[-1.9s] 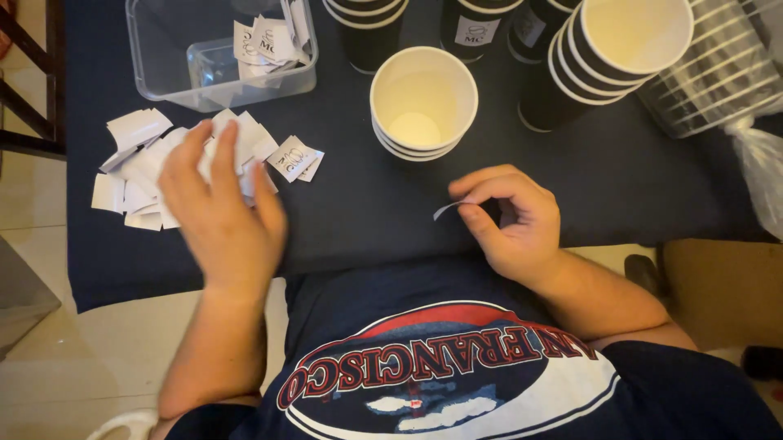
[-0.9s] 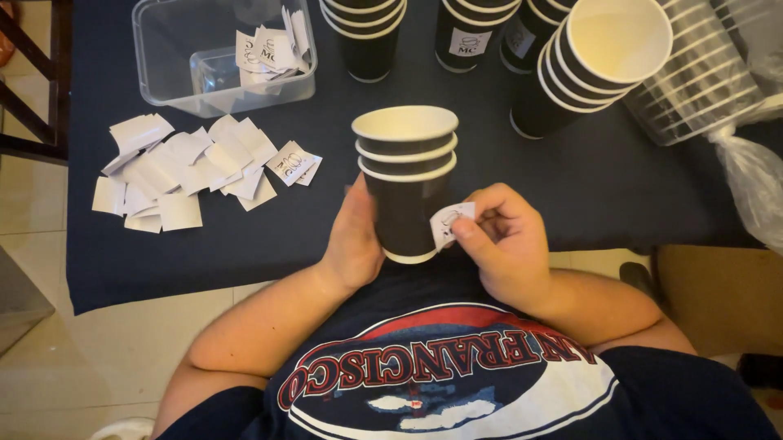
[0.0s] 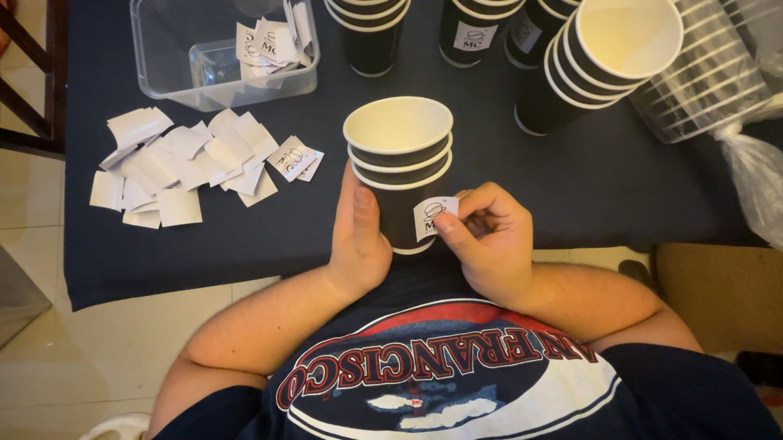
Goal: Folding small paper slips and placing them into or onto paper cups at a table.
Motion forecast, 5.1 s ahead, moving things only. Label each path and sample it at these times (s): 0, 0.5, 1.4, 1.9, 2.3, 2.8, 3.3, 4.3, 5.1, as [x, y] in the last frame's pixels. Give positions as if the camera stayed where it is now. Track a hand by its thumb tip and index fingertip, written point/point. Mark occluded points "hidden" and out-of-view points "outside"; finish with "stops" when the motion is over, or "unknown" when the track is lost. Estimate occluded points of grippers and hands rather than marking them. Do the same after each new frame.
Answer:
black paper cup: [401, 210] [398, 218] [442, 268] [425, 276] [399, 349] [386, 120] [495, 94] stops
black paper cup: [400, 176] [396, 188] [455, 222] [456, 229] [538, 233] [479, 209] [523, 251] [425, 236] [392, 155]
black paper cup: [398, 132] [395, 140] [466, 190] [474, 206] [604, 168] [517, 196] [508, 233] [471, 240] [517, 168]
white logo sticker: [436, 216] [429, 220] [446, 275] [430, 283] [380, 353] hidden hidden [494, 138] hidden
left hand: [359, 189]/[375, 128] [357, 197]/[366, 136] [431, 306]/[459, 216] [422, 296]/[459, 285] [361, 357]/[417, 389] [428, 188]/[376, 53] [511, 141]/[480, 49] [421, 257]/[426, 187] [417, 198]/[357, 114]
right hand: [439, 218]/[455, 219] [425, 223]/[451, 208] [485, 232]/[455, 130] [491, 245]/[448, 155] [581, 240]/[528, 142] [470, 236]/[572, 159] [450, 269]/[537, 212] [456, 280]/[466, 195] [478, 194]/[547, 129]

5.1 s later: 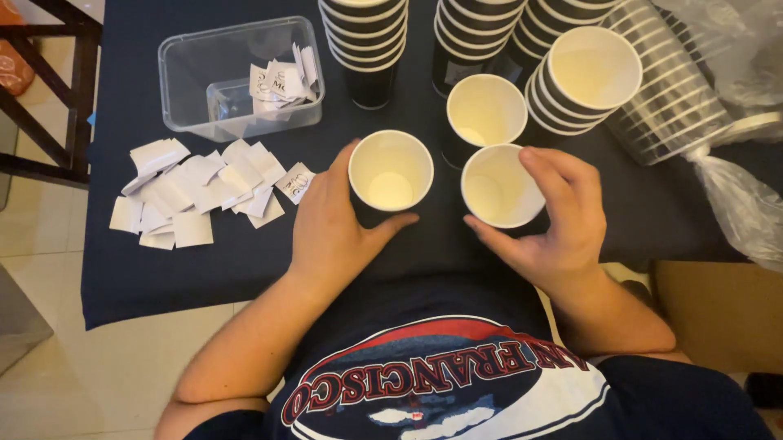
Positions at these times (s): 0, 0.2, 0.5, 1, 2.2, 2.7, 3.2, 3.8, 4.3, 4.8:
black paper cup: [389, 178] [376, 155] stops
white logo sticker: [296, 182] [296, 182] [296, 182] [288, 183] [421, 262] [425, 264] [426, 265] stops
left hand: [414, 218]/[358, 143] [366, 209]/[334, 158] [304, 207]/[297, 187] [277, 186]/[266, 191] [413, 262]/[417, 267] [410, 275]/[416, 273] [408, 277]/[419, 277] [399, 289]/[419, 281] stops
right hand: [470, 214]/[528, 155] [472, 221]/[538, 156] [519, 245]/[563, 192] [477, 278]/[502, 245] [429, 295]/[422, 288] [433, 294]/[422, 290] [433, 296]/[422, 291] [435, 298]/[423, 294] [435, 303]/[425, 296] [433, 307]/[421, 300]

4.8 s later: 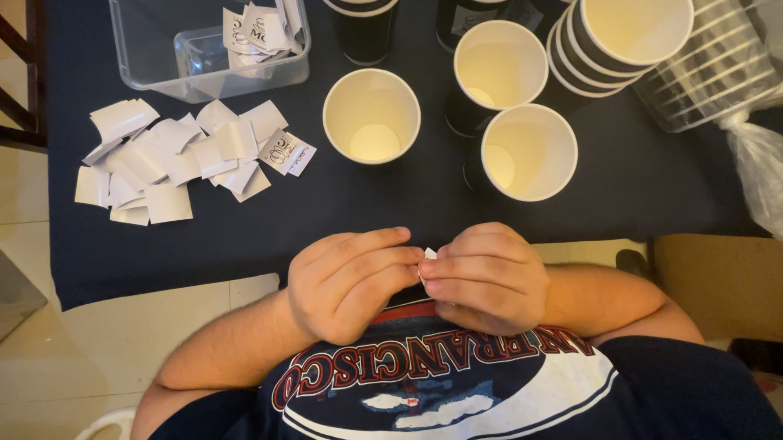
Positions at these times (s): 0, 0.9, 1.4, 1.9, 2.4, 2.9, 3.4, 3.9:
black paper cup: [372, 119] [372, 119] [372, 119] [372, 119] [372, 119] [372, 119] [372, 119] [375, 163]
white logo sticker: [428, 258] [427, 256] [429, 257] [420, 277] [419, 269] [425, 248] [434, 277] [453, 312]
white backing paper slip: hidden hidden hidden hidden [404, 291] [379, 241] hidden hidden
left hand: [396, 283]/[419, 268] [398, 272]/[416, 260] [399, 279]/[420, 265] [397, 270]/[410, 269] [417, 266]/[412, 258] [352, 240]/[347, 240] [341, 176]/[302, 100] [353, 193]/[349, 118]
right hand: [436, 293]/[423, 286] [437, 288]/[424, 283] [437, 290]/[425, 285] [450, 310]/[420, 294] [430, 266]/[419, 273] [444, 239]/[442, 241] [445, 281]/[443, 273] [464, 318]/[462, 309]

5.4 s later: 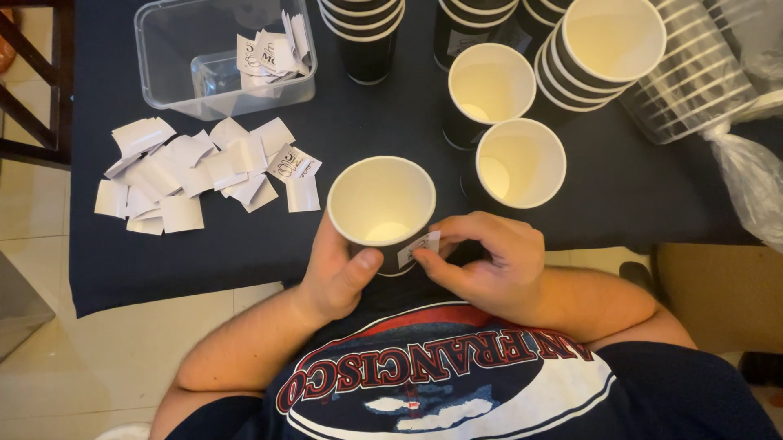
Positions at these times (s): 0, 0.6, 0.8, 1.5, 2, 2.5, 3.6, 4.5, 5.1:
black paper cup: [382, 213] [399, 240] [393, 239] [469, 23] [513, 69] [498, 77] stops
black paper cup: [517, 165] [517, 165] [517, 165] [521, 177] [544, 200] [470, 188] [442, 168] stops
white logo sticker: [418, 248] [415, 289] [413, 276] [526, 60] hidden hidden hidden hidden hidden
white logo sticker: [288, 163] [288, 163] [288, 163] [288, 163] [288, 163] [288, 163] [213, 145] [435, 274] [443, 271]
left hand: [378, 253]/[375, 176] [392, 291]/[394, 202] [398, 291]/[398, 196] [507, 86]/outside [525, 133]/outside [373, 211]/[365, 171] [218, 154]/[213, 145] [427, 282]/[429, 259] [424, 258]/[426, 259]
right hand: [419, 249]/[432, 233] [415, 298]/[439, 228] [444, 253]/[432, 245] [494, 204]/[524, 200] [547, 245]/[545, 226] [451, 231]/[459, 219] [455, 224]/[459, 201] [441, 283]/[437, 271] [440, 293]/[431, 275]

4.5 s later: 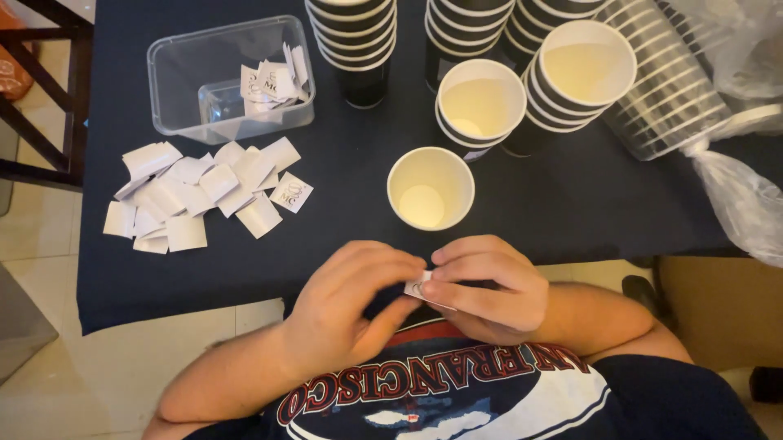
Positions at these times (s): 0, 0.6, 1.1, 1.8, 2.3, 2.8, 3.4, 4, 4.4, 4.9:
white logo sticker: [425, 290] [432, 287] [435, 297] [435, 301] [433, 302] [437, 309] [436, 309] [444, 307] [439, 306] [436, 311]
left hand: [418, 297]/[420, 275] [414, 275]/[417, 275] [418, 288]/[417, 288] [415, 284]/[416, 292] [414, 291]/[412, 292] [415, 300]/[418, 301] [408, 303]/[416, 303] [424, 299]/[424, 299] [419, 298]/[423, 298] [414, 301]/[420, 303]
right hand: [433, 298]/[428, 286] [432, 308]/[422, 290] [438, 315]/[429, 305] [433, 320]/[427, 312] [430, 319]/[424, 313] [435, 323]/[427, 319] [433, 321]/[425, 319] [439, 310]/[440, 309] [435, 314]/[433, 315] [435, 322]/[435, 319]

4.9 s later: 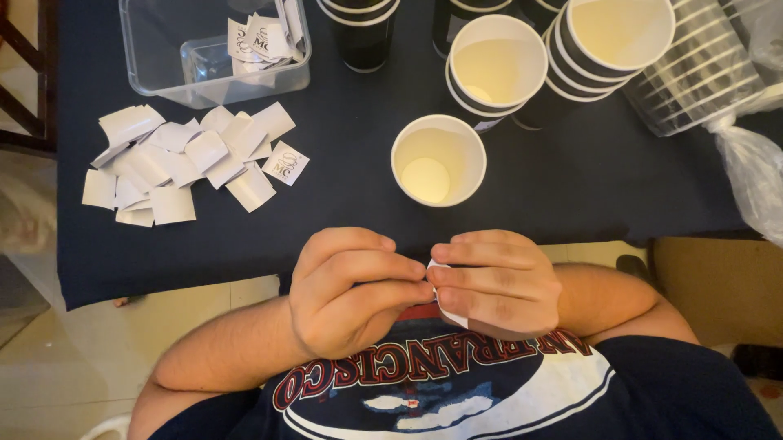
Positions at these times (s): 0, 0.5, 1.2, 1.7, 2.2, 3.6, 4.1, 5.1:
white logo sticker: [444, 293] [445, 298] [443, 298] [444, 295] [476, 275] [482, 284] stops
left hand: [419, 282]/[426, 283] [413, 292]/[427, 289] [404, 292]/[421, 292] [409, 291]/[422, 290] [440, 281]/[446, 272] [444, 300]/[451, 298] [445, 300]/[443, 294] [445, 302]/[452, 297]
right hand: [439, 302]/[439, 299] [440, 306]/[440, 297] [436, 306]/[438, 298] [434, 304]/[441, 294] [470, 285]/[461, 275] [466, 294]/[462, 281] stops

